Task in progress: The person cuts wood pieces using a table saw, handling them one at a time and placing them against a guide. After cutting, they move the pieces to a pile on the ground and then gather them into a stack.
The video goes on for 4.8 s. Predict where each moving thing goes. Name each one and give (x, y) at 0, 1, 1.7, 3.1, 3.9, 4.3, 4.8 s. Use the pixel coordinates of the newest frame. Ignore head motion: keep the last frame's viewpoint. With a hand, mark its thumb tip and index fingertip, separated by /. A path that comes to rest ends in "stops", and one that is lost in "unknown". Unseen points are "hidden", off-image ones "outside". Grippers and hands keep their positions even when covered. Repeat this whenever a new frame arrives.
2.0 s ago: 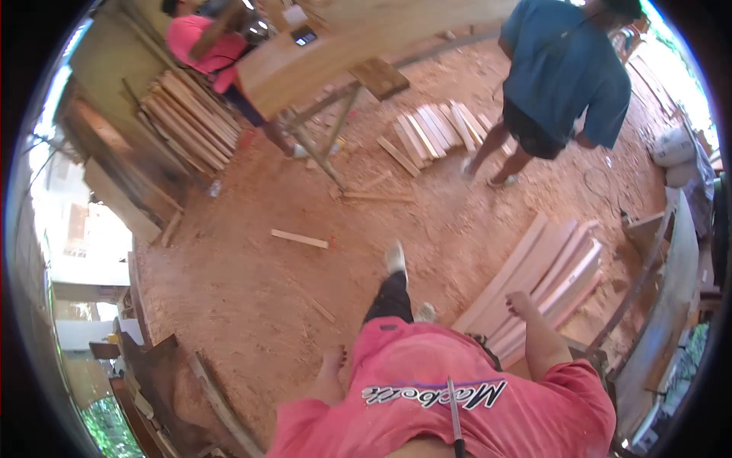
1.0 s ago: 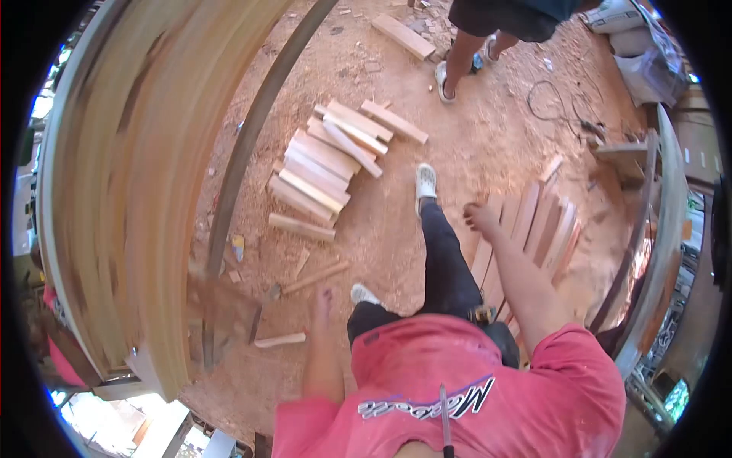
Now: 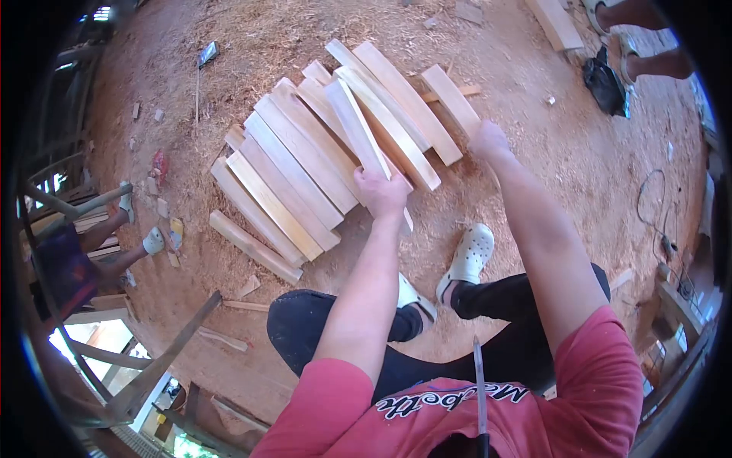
pale wood block with dark grain streak: (462, 112) (374, 110) (361, 98) (452, 159) hidden hidden outside
pale wood block: (368, 145) (349, 150) (338, 131) (363, 222) hidden hidden outside
bundle of pale wood blocks: (398, 112) (388, 122) (377, 110) (521, 207) hidden hidden outside
left hand: (397, 168)/(372, 165) (353, 162)/(377, 148) (335, 146)/(357, 131) (346, 279)/(372, 233) unknown
right hand: (474, 143)/(483, 131) (403, 109)/(399, 118) (404, 85)/(387, 101) (570, 309)/(501, 210) unknown

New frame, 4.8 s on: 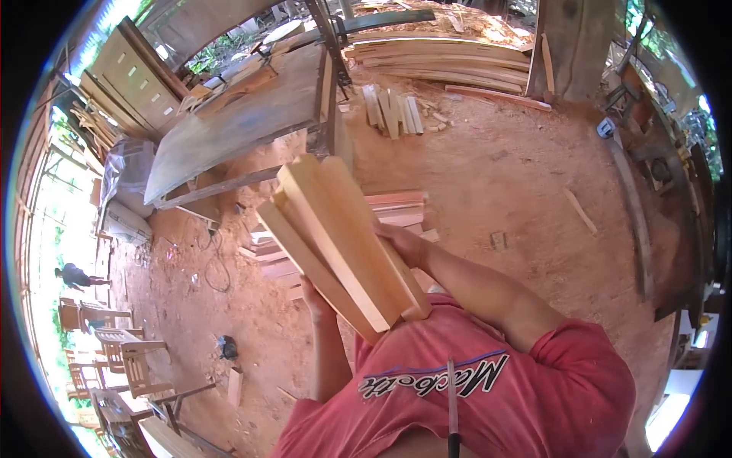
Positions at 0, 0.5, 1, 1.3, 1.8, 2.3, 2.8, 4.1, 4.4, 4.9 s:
pale wood block with dark grain streak: (340, 243) (444, 140) (457, 54) (421, 42) (352, 45) (293, 36) (276, 57) (266, 36) (274, 54) (280, 83)
pale wood block: (315, 273) (416, 154) (442, 66) (411, 56) (348, 61) (293, 51) (273, 70) (256, 75) stops
bundle of pale wood blocks: (358, 244) (455, 146) (467, 57) (432, 47) (357, 47) (304, 34) (283, 54) (255, 69) stops
left hand: (297, 277)/(314, 255) (406, 142)/(425, 142) (433, 54)/(445, 59) (405, 44)/(411, 48) (345, 47)/(341, 58) (280, 53)/(291, 45) (270, 63)/(278, 69) (283, 45)/(274, 53) (289, 46)/(287, 51) (279, 79)/(283, 82)
right hand: (371, 224)/(353, 238) (476, 136)/(458, 140) (473, 38)/(462, 47) (436, 29)/(424, 38) (361, 29)/(354, 41) (292, 21)/(292, 30) (272, 43)/(272, 52) (270, 34)/(270, 36) (293, 42)/(289, 48) (282, 52)/(293, 50)

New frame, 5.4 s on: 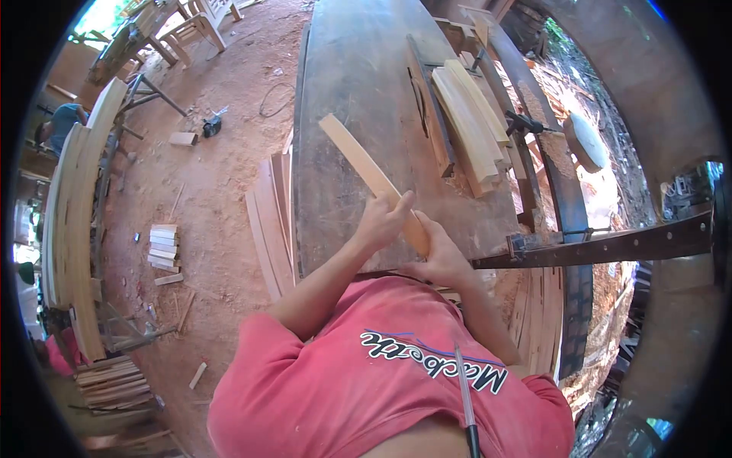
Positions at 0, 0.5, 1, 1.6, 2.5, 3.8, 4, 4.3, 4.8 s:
pale wood block with dark grain streak: (376, 181) (405, 208) (466, 184) (444, 191) (437, 176) (433, 161) (433, 160) (433, 160) (437, 151)
left hand: (409, 199)/(394, 205) (390, 204)/(389, 205) (452, 163)/(455, 187) (442, 183)/(438, 186) (440, 186)/(436, 189) (436, 168)/(436, 171) (437, 167)/(435, 172) (437, 166)/(435, 170) (431, 153)/(433, 161)
right hand: (420, 245)/(423, 215) (458, 248)/(438, 259) (471, 223)/(498, 183) (440, 263)/(465, 228) (441, 249)/(453, 216) (437, 226)/(449, 197) (437, 224)/(449, 195) (437, 223)/(449, 195) (451, 201)/(464, 177)

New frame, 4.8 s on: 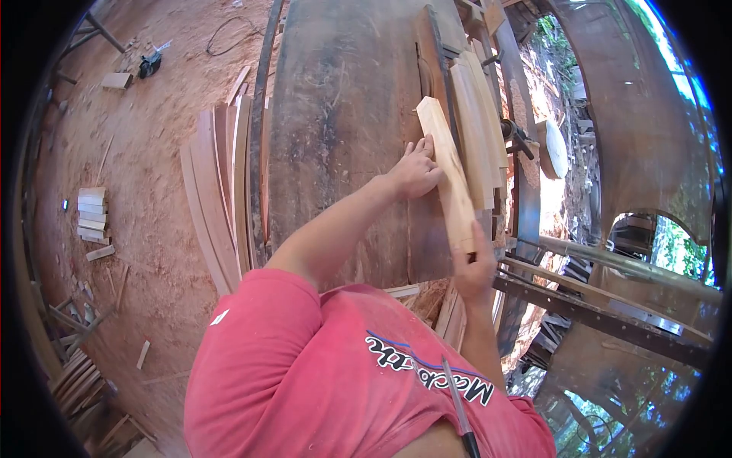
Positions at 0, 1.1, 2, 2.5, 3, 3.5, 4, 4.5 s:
pale wood block with dark grain streak: (448, 174) (483, 82) (445, 193) (498, 210) (433, 201) (434, 188) (433, 177) (432, 172)
left hand: (438, 172)/(431, 174) (461, 123)/(462, 130) (426, 200)/(426, 192) (500, 240)/(495, 224) (439, 216)/(429, 206) (436, 205)/(425, 204) (436, 193)/(429, 192) (436, 188)/(427, 186)
right hand: (459, 244)/(476, 220) (538, 48)/(535, 53) (451, 264)/(471, 243) (471, 292)/(494, 266) (429, 272)/(448, 250) (429, 265)/(443, 237) (428, 254)/(442, 225) (428, 249)/(442, 220)

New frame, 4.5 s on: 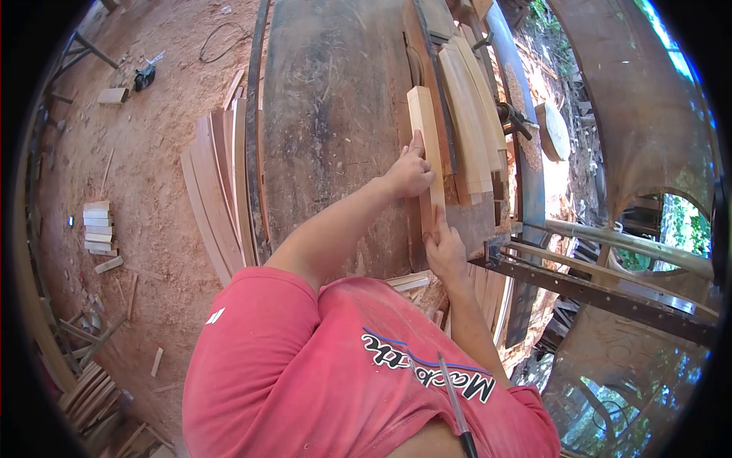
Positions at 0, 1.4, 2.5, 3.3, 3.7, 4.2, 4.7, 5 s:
pale wood block with dark grain streak: (428, 158) (470, 81) (446, 175) (431, 187) (432, 183) (401, 176) (394, 176) (394, 176)
left hand: (432, 174)/(424, 173) (454, 108)/(455, 118) (438, 171)/(435, 172) (433, 191)/(417, 191) (447, 203)/(417, 204) (391, 180)/(401, 186) (380, 170)/(401, 185) (380, 169)/(401, 184)
right hand: (429, 236)/(441, 206) (527, 56)/(528, 61) (459, 240)/(482, 216) (450, 234)/(449, 231) (454, 230)/(455, 227) stops

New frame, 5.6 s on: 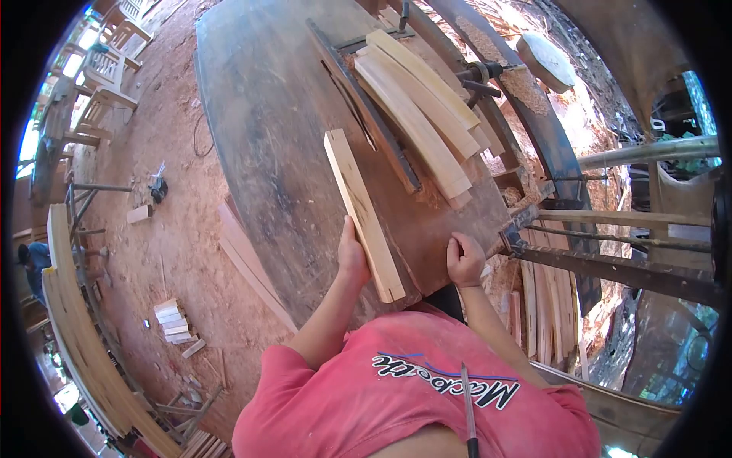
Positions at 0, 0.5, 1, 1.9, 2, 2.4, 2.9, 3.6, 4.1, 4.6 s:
pale wood block with dark grain streak: (364, 215) (365, 216) (370, 220) (482, 353) (482, 339) hidden hidden hidden hidden hidden
pale wood block: (415, 124) (415, 124) (415, 124) (415, 124) (413, 129) (415, 136) (435, 229) (388, 239) (402, 209) (403, 207)
left hand: (346, 216)/(374, 219) (348, 216)/(376, 218) (351, 228)/(379, 226) (449, 179)/(443, 189) (453, 171)/(446, 183) (458, 182)/(447, 187) (430, 319)/(444, 301) (374, 244)/(370, 221) (404, 216)/(388, 193) (403, 218)/(402, 221)
right hand: (454, 240)/(455, 235) (455, 240)/(455, 235) (450, 260)/(454, 246) (481, 362)/(485, 359) (479, 347)/(482, 345) (479, 298)/(478, 300) (430, 297)/(440, 270) (417, 297)/(426, 264) (432, 288)/(437, 249) (430, 287)/(437, 251)

